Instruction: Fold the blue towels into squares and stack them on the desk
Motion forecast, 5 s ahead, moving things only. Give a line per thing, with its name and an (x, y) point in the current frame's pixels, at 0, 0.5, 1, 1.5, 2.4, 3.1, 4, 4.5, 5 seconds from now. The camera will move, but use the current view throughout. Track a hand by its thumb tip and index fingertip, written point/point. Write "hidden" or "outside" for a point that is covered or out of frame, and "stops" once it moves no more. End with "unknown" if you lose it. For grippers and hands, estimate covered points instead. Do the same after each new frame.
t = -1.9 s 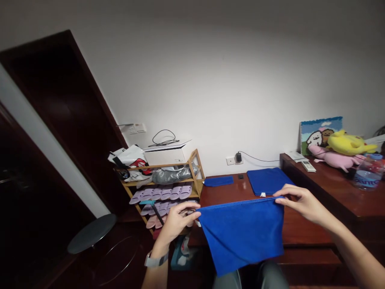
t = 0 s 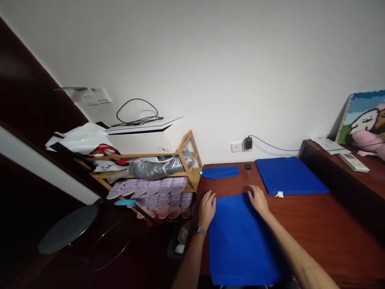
blue towel: (242, 238) (240, 233) (244, 233) (246, 234) (244, 231) stops
left hand: (215, 197)/(217, 194) (229, 207)/(228, 198) (226, 213)/(226, 203) (236, 209)/(234, 198) (222, 202)/(218, 193) (239, 205)/(236, 196) (217, 204)/(214, 194) (249, 207)/(245, 196) (218, 210)/(214, 199)
right hand: (250, 192)/(247, 187) (245, 223)/(243, 209) (254, 212)/(257, 201) (257, 206)/(259, 196) (257, 206)/(260, 196) (258, 205)/(260, 196) (257, 205)/(259, 196) (258, 206)/(260, 196) (259, 208)/(262, 198)

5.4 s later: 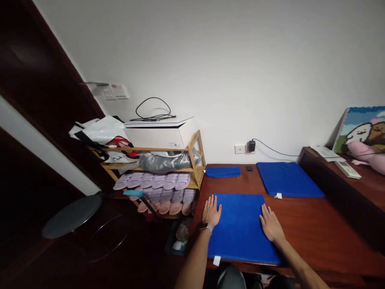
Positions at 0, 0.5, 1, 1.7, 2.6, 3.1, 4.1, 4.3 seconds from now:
blue towel: (242, 227) (243, 224) (241, 226) (240, 224) (239, 222) stops
left hand: (220, 205)/(216, 195) (243, 211)/(241, 200) (223, 219)/(218, 207) unknown
right hand: (260, 215)/(262, 206) (260, 214)/(262, 205) (260, 215)/(262, 205) (262, 227)/(263, 215) (260, 224)/(261, 213) (263, 235)/(265, 221) stops

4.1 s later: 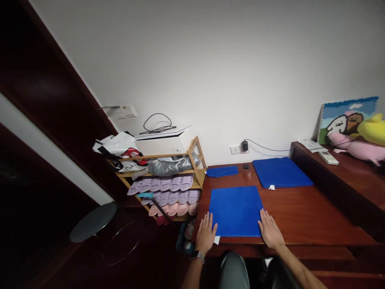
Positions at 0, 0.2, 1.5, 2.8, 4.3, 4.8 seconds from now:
blue towel: (236, 210) (236, 211) (237, 211) (238, 216) (244, 225) (299, 255)
left hand: (216, 224)/(213, 212) (216, 224)/(212, 213) (224, 207)/(220, 198) (247, 195)/(244, 187) (213, 246)/(216, 246) (246, 213)/(244, 213)
right hand: (258, 221)/(260, 211) (258, 222)/(260, 212) (256, 211)/(258, 202) (251, 197)/(253, 190) (291, 248)/(276, 241) (349, 221)/(331, 212)

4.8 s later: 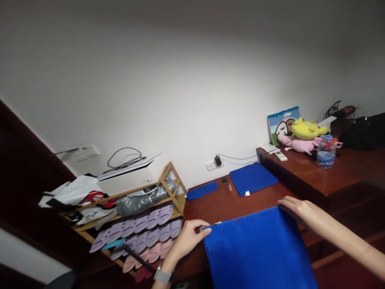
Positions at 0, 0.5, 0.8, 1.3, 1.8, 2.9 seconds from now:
blue towel: (257, 253) (244, 162) (248, 166) (250, 176) (252, 177) (268, 215)
stack of blue towels: (253, 178) (253, 178) (253, 178) (253, 178) (253, 178) (273, 238)
left hand: (212, 228)/(212, 229) (223, 162)/(223, 162) (235, 178)/(236, 180) (240, 189)/(242, 190) (244, 196)/(244, 196) (256, 251)/(256, 236)

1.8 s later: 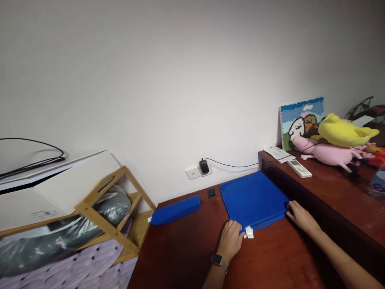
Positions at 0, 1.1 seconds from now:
blue towel: (254, 198) outside
stack of blue towels: (262, 224) outside
left hand: (242, 233)/(242, 234) outside
right hand: (288, 211)/(288, 212) outside

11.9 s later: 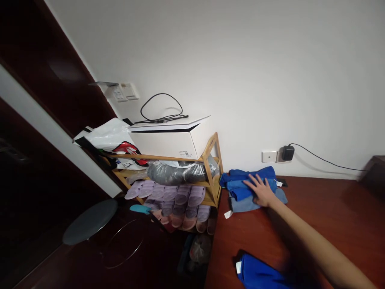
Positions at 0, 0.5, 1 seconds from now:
crumpled blue towel: (268, 277) (268, 277) outside
right hand: (257, 201)/(245, 182) (246, 199)/(241, 185) outside

